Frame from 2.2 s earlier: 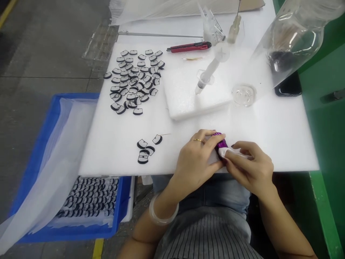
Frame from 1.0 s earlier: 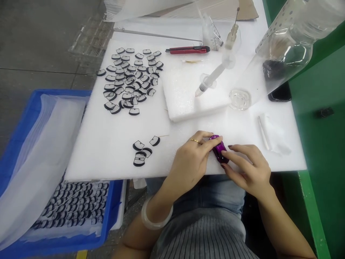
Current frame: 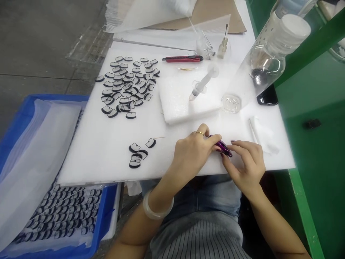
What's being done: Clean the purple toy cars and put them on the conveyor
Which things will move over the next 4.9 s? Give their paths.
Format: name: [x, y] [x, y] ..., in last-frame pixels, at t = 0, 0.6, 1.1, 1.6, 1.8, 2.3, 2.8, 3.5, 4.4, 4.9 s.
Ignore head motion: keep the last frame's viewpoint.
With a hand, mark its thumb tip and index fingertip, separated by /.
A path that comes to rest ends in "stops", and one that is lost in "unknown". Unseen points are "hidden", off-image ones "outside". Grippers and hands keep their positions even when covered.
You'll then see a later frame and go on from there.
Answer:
purple toy car: [223, 147] [221, 147] [308, 157] [335, 179] stops
purple toy car: [312, 124] [312, 124] [312, 124] [320, 127] [234, 148] [210, 158] [210, 163] [208, 159] [211, 159] [211, 160]
clear plastic syringe: [204, 82] [204, 82] [204, 82] [204, 82] [204, 82] [204, 82] [281, 142] [260, 148] [270, 168] [268, 171]
left hand: [218, 145]/[217, 140] [206, 147]/[217, 134] [210, 153]/[216, 145] [210, 153]/[216, 145] [218, 161]/[214, 134] [218, 162]/[208, 139] [215, 170]/[213, 152] [216, 168]/[214, 149] [218, 169]/[213, 149] [222, 172]/[213, 150]
right hand: [226, 152]/[228, 147] [215, 152]/[220, 134] [309, 145]/[322, 147] [318, 123]/[300, 131] [236, 139]/[230, 144] [203, 115]/[208, 97] unknown

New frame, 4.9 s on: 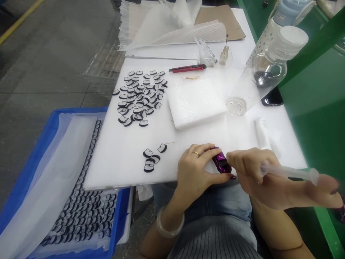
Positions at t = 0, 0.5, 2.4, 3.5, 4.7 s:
purple toy car: [221, 161] [220, 162] [221, 154] stops
white wiping cloth: [267, 136] hidden [281, 172] [218, 171] [235, 163]
clear plastic syringe: [278, 170] [272, 112] [226, 108] stops
black-edged toy car window piece: [162, 147] [162, 147] hidden [210, 166] [220, 157]
left hand: [231, 173]/[221, 152] [232, 178]/[220, 153] [191, 166]/[204, 163] [212, 167]/[214, 162] [218, 162]/[220, 154]
right hand: [319, 171]/[265, 179] [242, 97]/[216, 120] [290, 154]/[274, 163] [226, 177]/[216, 174] [228, 161]/[227, 160]

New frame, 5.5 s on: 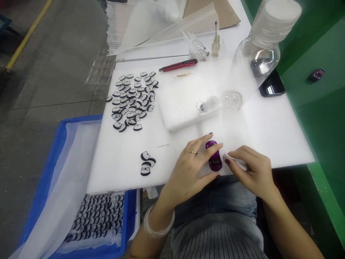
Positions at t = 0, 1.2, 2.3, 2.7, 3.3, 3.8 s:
purple toy car: [214, 155] [332, 148] outside outside outside hidden
purple toy car: [316, 75] [316, 75] [320, 113] [199, 158] [216, 171] [209, 170]
white wiping cloth: [234, 160] [272, 130] stops
clear plastic syringe: [209, 105] [209, 105] [209, 105] [209, 105] [252, 127] [263, 147]
left hand: [218, 169]/[222, 146] [203, 158]/[208, 151] [209, 160]/[214, 148] [203, 165]/[209, 152] [213, 175]/[219, 157] [214, 176]/[217, 156]
right hand: [230, 158]/[227, 158] [329, 149]/[338, 141] [309, 120]/[313, 107] [216, 125]/[216, 110] [241, 134]/[233, 133] [311, 129]/[254, 166]

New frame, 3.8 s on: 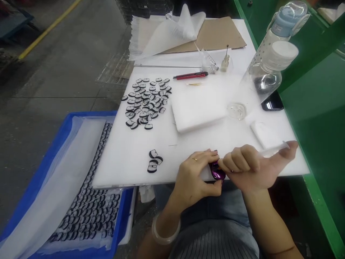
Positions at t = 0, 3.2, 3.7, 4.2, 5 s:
purple toy car: [217, 170] [212, 154] stops
white wiping cloth: [265, 135] hidden hidden [242, 172] [229, 161]
clear plastic syringe: [264, 153] [226, 114] stops
black-edged toy car window piece: [153, 154] [155, 156] [205, 169] [205, 167] [209, 170]
left hand: [217, 178]/[221, 160] [154, 152]/[160, 151] [204, 179]/[207, 165] [201, 167]/[208, 161] [209, 173]/[208, 164]

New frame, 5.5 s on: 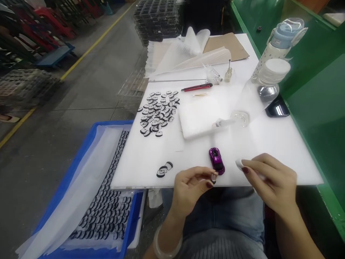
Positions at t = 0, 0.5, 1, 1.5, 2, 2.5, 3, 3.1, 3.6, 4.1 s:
white wiping cloth: [240, 165] [233, 165] [230, 163] [229, 162] [230, 163] [232, 166] [231, 164] [231, 162] [225, 165] [263, 142]
black-edged toy car window piece: [213, 178] [220, 162] [217, 160] hidden hidden hidden hidden hidden hidden hidden
left hand: [216, 178]/[215, 171] [221, 168]/[220, 159] [212, 165]/[217, 158] [213, 165]/[217, 157] [213, 164]/[216, 157] [212, 164]/[216, 157] [212, 161]/[216, 156] [213, 160]/[216, 156] [205, 162]/[223, 153] [213, 162]/[223, 154]
right hand: [244, 168]/[239, 167] [227, 163]/[225, 161] [224, 162]/[225, 163] [224, 162]/[225, 163] [223, 161]/[226, 162] [224, 165]/[224, 163] [221, 160]/[225, 166] [224, 159]/[225, 165] [221, 167]/[217, 165] [256, 142]/[267, 132]

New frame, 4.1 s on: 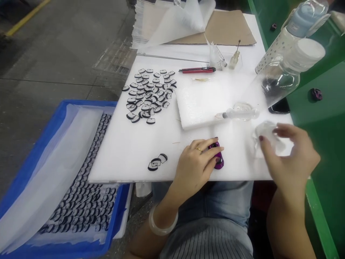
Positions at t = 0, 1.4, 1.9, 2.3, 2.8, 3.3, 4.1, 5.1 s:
purple toy car: [217, 155] [332, 182] hidden hidden hidden hidden hidden hidden
purple toy car: [316, 94] [316, 94] outside [302, 123] [210, 161] [216, 168] [221, 165] [221, 164]
white wiping cloth: [267, 138] [254, 137] stops
clear plastic syringe: [238, 114] [238, 114] [238, 114] [238, 114] [237, 115] [260, 128] [269, 151] [277, 173]
left hand: [213, 156]/[224, 148] [210, 160]/[216, 154] [211, 155]/[217, 153] [212, 161]/[219, 151] [207, 168]/[211, 154] [214, 179]/[224, 157] [219, 171]/[222, 153] [219, 171]/[222, 153]
right hand: [261, 138]/[275, 128] [324, 171]/[330, 168] [327, 102]/[333, 109] unknown

